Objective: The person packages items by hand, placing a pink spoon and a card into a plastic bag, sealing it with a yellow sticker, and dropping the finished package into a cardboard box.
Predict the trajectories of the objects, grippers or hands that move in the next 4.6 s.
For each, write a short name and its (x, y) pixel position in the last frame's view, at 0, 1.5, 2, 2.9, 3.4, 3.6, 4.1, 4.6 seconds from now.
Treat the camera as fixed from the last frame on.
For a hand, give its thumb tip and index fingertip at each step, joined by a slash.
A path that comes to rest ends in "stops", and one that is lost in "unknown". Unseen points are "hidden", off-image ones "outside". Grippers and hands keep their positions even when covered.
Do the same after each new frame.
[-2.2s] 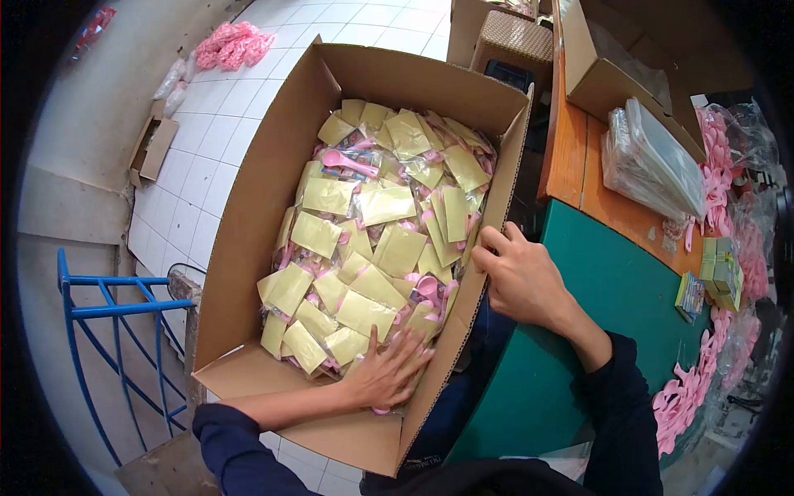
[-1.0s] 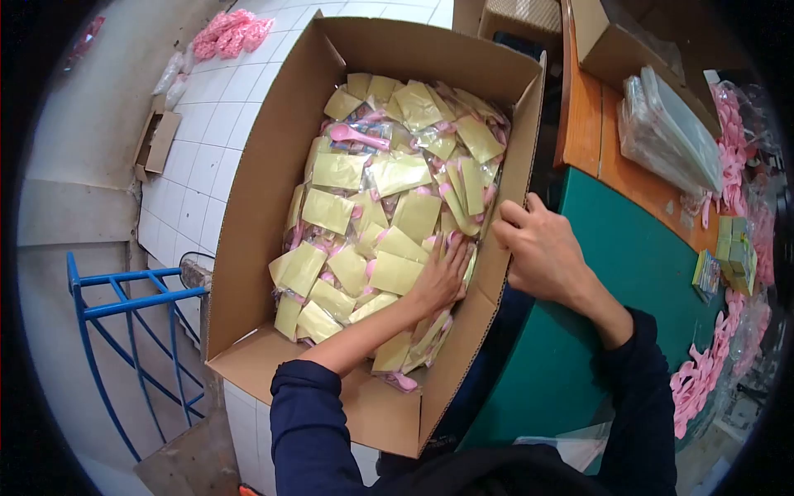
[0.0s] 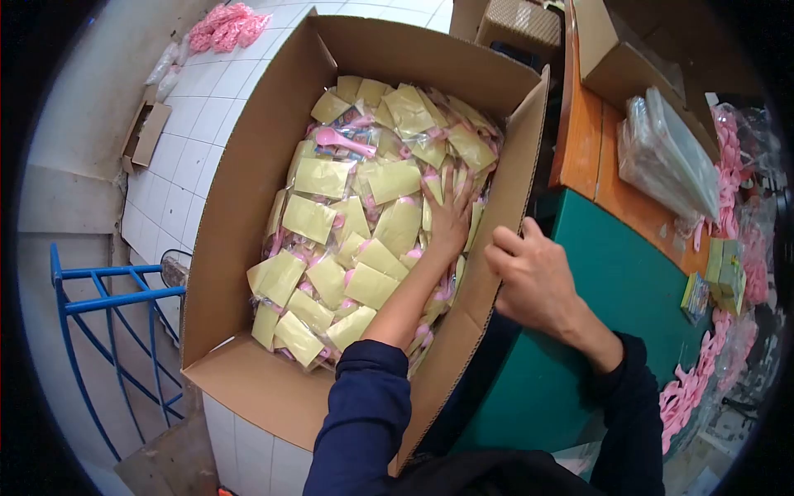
left hand: (469, 209)/(478, 185) (447, 132)/(431, 104) (470, 151)/(463, 124) (335, 162)/(310, 133) (311, 231)/(283, 201) (312, 290)/(275, 266) (319, 301)/(270, 258) (431, 459)/(447, 420)
right hand: (502, 278)/(500, 264) (498, 282)/(502, 267) (498, 276)/(499, 263) (508, 277)/(505, 270) (506, 271)/(501, 266) (507, 271)/(502, 267) (494, 264)/(494, 264) (656, 445)/(663, 431)

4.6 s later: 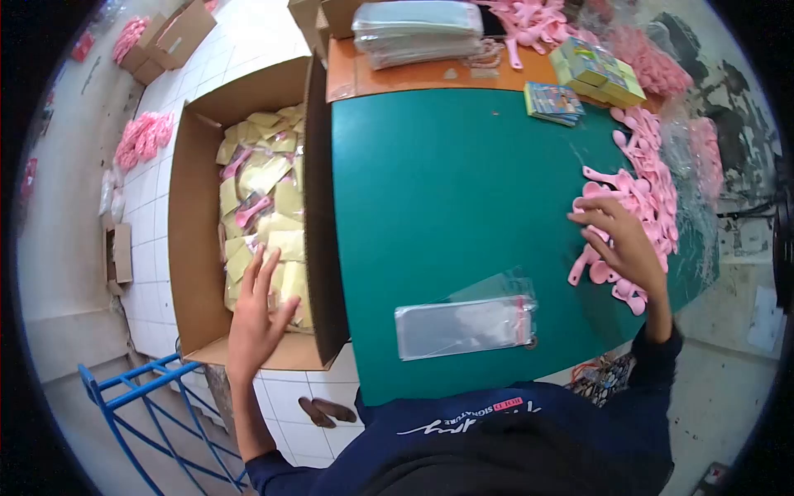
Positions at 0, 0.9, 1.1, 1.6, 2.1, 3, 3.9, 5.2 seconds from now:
clear plastic bag: (464, 326) (464, 326) (464, 326) (464, 326) (464, 326) (476, 305) (486, 218) (464, 223)
pink plastic spoon: hidden hidden hidden hidden (587, 222) (566, 229) (526, 211) (463, 235)
printed card with yellow back: (552, 100) (552, 100) (552, 100) (552, 100) (552, 100) (552, 100) (552, 100) (549, 183)
pile of pink spoons: (635, 211) (591, 191) (591, 189) (626, 195) (636, 199) stops
left hand: (296, 299)/(275, 250) (480, 342)/(501, 299) (460, 326)/(476, 277) (558, 233)/(574, 179) (468, 296)/(465, 271) (494, 287)/(489, 279) (492, 213)/(494, 206) (474, 180)/(491, 195)
right hand: (586, 237)/(575, 216) (639, 123)/(639, 115) (625, 130)/(631, 122) (608, 224)/(619, 192) (710, 199)/(710, 193) (585, 258)/(578, 231) (555, 189)/(548, 167) (584, 172)/(581, 164)

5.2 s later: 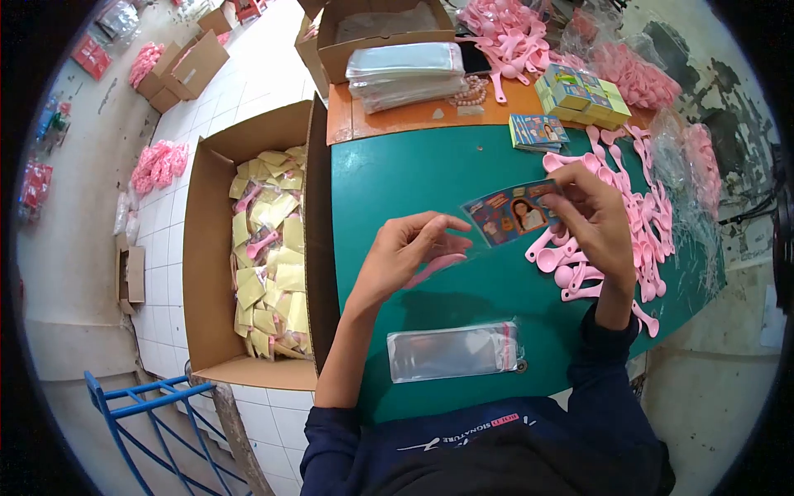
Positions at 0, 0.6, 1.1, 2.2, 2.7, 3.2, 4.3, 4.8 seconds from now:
clear plastic bag: (444, 254) (454, 254) (453, 253) (466, 254) (462, 269) (458, 248) (420, 257) (422, 255)
pink plastic spoon: (437, 264) (445, 266) (444, 267) (452, 262) (449, 279) (452, 265) (430, 274) (431, 273)
printed card with yellow back: (512, 212) (510, 235) (511, 233) (503, 241) (476, 259) (449, 242) (419, 239) (420, 240)
left hand: (444, 215)/(464, 227) (455, 226)/(467, 230) (452, 224)/(468, 228) (459, 235)/(471, 226) (474, 256)/(455, 191) (407, 254)/(405, 222) (395, 310)/(382, 276) (412, 297)/(403, 265)
right hand: (546, 198)/(544, 190) (543, 219)/(544, 208) (545, 220)/(550, 210) (534, 235)/(537, 224) (487, 266)/(481, 248) (481, 244)/(493, 237) (426, 329)/(424, 314) (431, 320)/(431, 309)

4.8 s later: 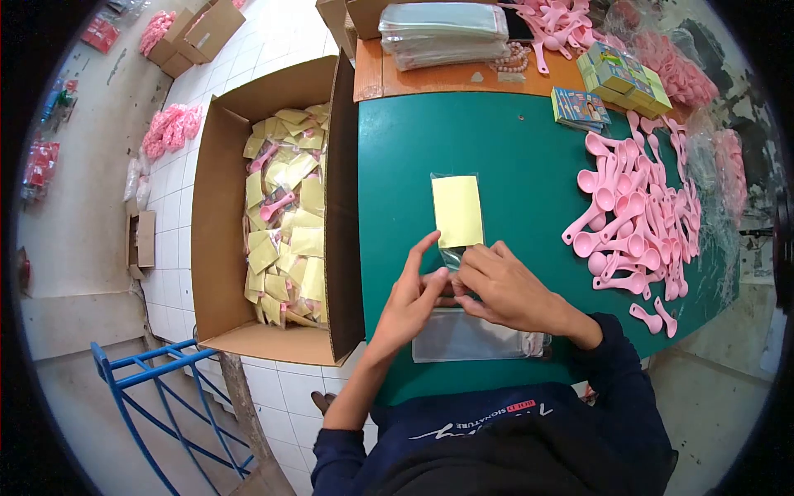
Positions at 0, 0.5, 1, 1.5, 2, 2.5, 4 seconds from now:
clear plastic bag: (458, 227) (457, 229) (458, 224) (462, 228) (467, 220) (463, 225) (449, 136)
pink plastic spoon: (467, 248) (467, 246) (473, 246) (474, 244) (483, 234) (483, 247) (449, 169)
printed card with yellow back: (458, 211) (458, 207) (458, 207) (459, 204) (464, 197) (459, 211) (451, 131)
left hand: (444, 273)/(436, 236) (443, 270)/(445, 246) (448, 277)/(441, 237) (450, 272)/(443, 236) (452, 271)/(462, 258) (447, 273)/(449, 260) (448, 202)/(446, 169)
right hand: (464, 300)/(465, 288) (557, 249)/(559, 233) (458, 296)/(458, 285) (565, 266)/(567, 259) (505, 268)/(505, 239) (498, 260)/(500, 251) (566, 227)/(553, 198)

